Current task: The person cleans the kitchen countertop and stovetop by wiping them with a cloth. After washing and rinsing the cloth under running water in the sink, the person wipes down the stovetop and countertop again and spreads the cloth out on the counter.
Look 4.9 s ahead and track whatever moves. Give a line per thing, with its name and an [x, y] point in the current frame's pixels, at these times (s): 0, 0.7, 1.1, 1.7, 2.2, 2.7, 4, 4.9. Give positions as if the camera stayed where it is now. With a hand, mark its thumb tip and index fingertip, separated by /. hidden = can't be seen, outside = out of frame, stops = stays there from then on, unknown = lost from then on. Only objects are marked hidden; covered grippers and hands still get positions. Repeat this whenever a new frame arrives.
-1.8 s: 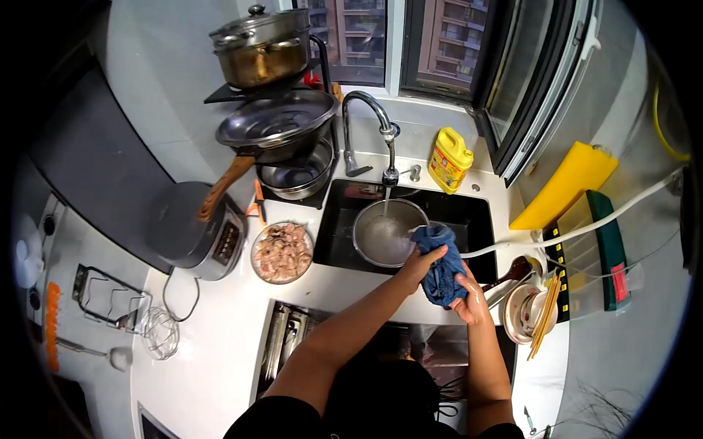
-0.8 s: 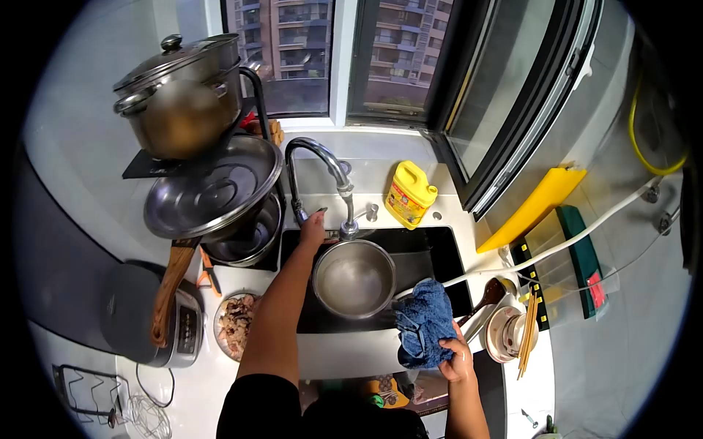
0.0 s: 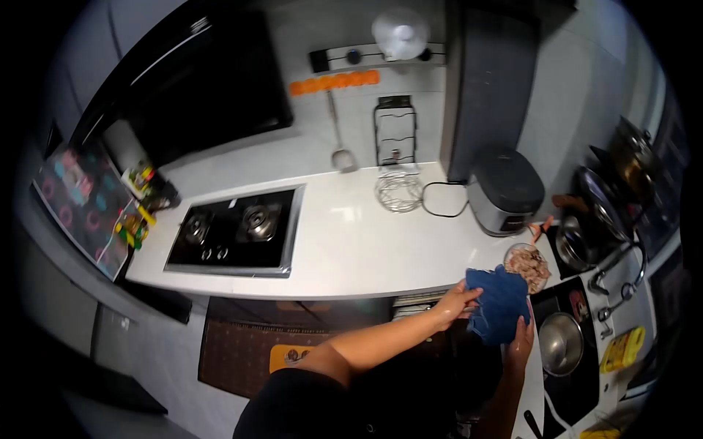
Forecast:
blue cleaning cloth: [498, 303] [346, 251] [309, 246] [454, 244] [341, 254] [331, 196] [175, 319] [241, 255]
left hand: [482, 289]/[480, 284] [246, 308]/[248, 309] [240, 316]/[242, 316] [259, 339]/[261, 338] [273, 347]/[273, 353] [276, 424]/[275, 416] [223, 424]/[226, 425] [219, 366]/[222, 368]
right hand: [521, 317]/[523, 300] [343, 262]/[358, 245] [299, 268]/[309, 252] [463, 249]/[473, 241] [335, 263]/[339, 253] [326, 201]/[330, 193] [179, 316]/[180, 310] [243, 271]/[240, 261]

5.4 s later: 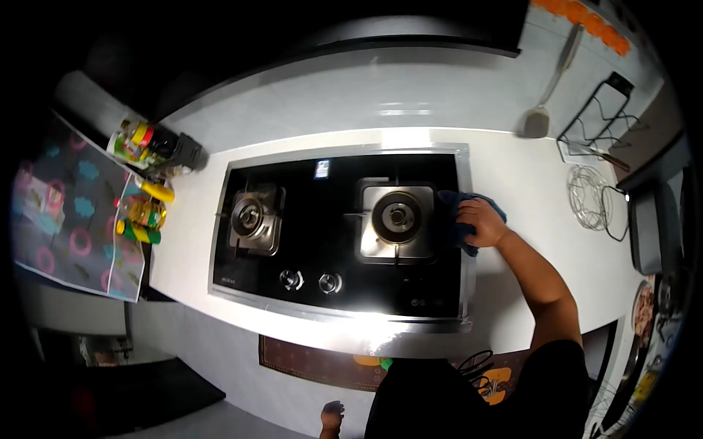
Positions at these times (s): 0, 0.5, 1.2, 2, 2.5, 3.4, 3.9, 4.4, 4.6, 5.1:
blue cleaning cloth: [461, 219] [432, 155] [316, 217] [324, 232] [317, 234] [258, 299] [321, 307] [321, 302] [332, 291] [342, 289]
left hand: [338, 403]/[338, 401] [317, 412]/[320, 412] [254, 346]/[257, 347] [253, 350]/[255, 350] [259, 358]/[262, 357] [255, 354]/[255, 355] [252, 358]/[254, 358] [248, 381]/[250, 380] [251, 384]/[252, 382] [255, 389]/[256, 388]
right hand: [470, 236]/[460, 223] [419, 155]/[423, 142] [310, 242]/[305, 221] [318, 253]/[314, 233] [307, 256]/[303, 249] [253, 316]/[248, 301] [325, 326]/[326, 309] [327, 309]/[331, 293] [315, 293]/[326, 274] [326, 288]/[341, 269]

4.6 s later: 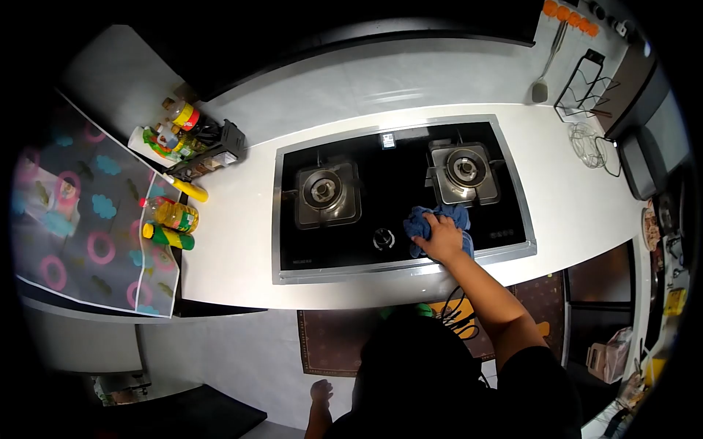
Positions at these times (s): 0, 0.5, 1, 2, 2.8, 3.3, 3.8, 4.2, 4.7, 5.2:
blue cleaning cloth: [437, 230] [439, 232] [446, 225] [464, 240] [451, 237] [466, 247] [442, 260] [388, 254] [374, 258] [300, 255]
left hand: [326, 381]/[326, 379] [333, 386]/[332, 384] [341, 390]/[340, 390] [341, 389]/[342, 388] [342, 389]/[343, 388] [341, 387]/[341, 386] [322, 386]/[322, 386] [279, 369]/[280, 369] [269, 350]/[271, 350] [270, 371]/[272, 371]
right hand: [422, 236]/[428, 217] [426, 233]/[434, 215] [435, 226]/[442, 206] [456, 240]/[458, 215] [437, 250]/[425, 233] [457, 265]/[447, 248] [425, 277]/[417, 257] [375, 267]/[373, 244] [366, 263]/[372, 241] [292, 265]/[292, 244]

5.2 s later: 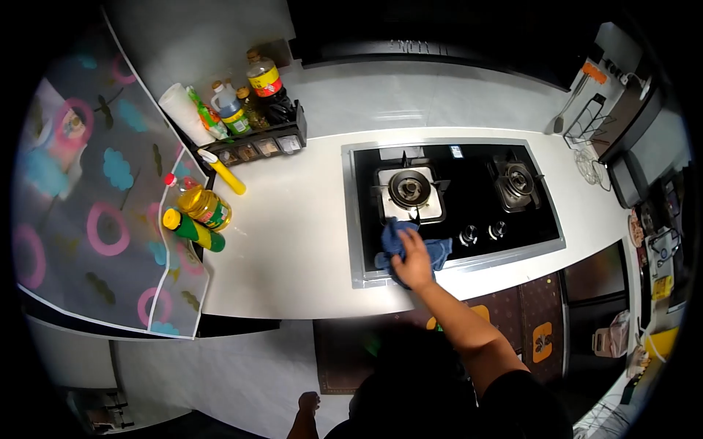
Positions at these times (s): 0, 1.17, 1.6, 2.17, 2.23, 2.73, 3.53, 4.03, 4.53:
blue cleaning cloth: [409, 249] [325, 169] [294, 257] [337, 276] [350, 261] [490, 193] [340, 219] [273, 198] [263, 180]
left hand: [317, 393]/[319, 394] [337, 413]/[335, 412] [309, 383]/[310, 382] [316, 293]/[342, 273] [327, 278]/[347, 256] [482, 175]/[462, 157] [312, 206]/[314, 182] [231, 194]/[219, 164] [176, 178]/[166, 171]
right hand: [397, 261]/[400, 238] [321, 174]/[317, 160] [297, 278]/[283, 266] [339, 275]/[333, 259] [367, 256]/[351, 247] [533, 192]/[523, 176] [446, 265]/[434, 197] [357, 205]/[346, 184] [387, 149]/[379, 144]

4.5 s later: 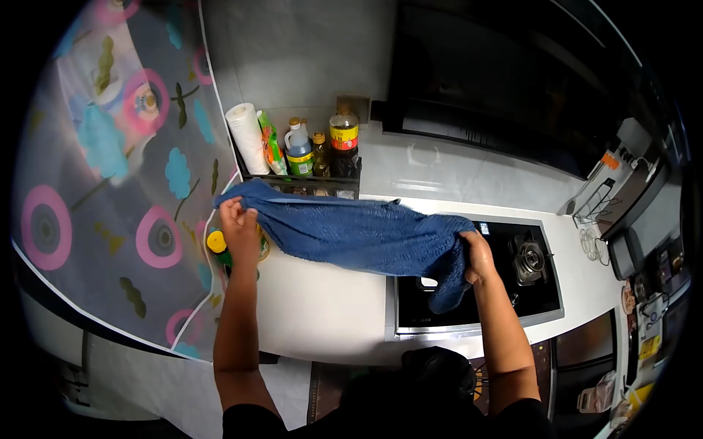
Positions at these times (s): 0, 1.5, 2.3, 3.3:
blue cleaning cloth: [354, 238] [323, 196] [337, 293] [334, 304]
left hand: [254, 210]/[242, 198] [220, 187]/[209, 170] [295, 317]/[281, 301] [285, 302]/[274, 295]
right hand: [459, 231]/[452, 225] [437, 155]/[424, 140] [378, 326]/[379, 318] [379, 317]/[376, 307]

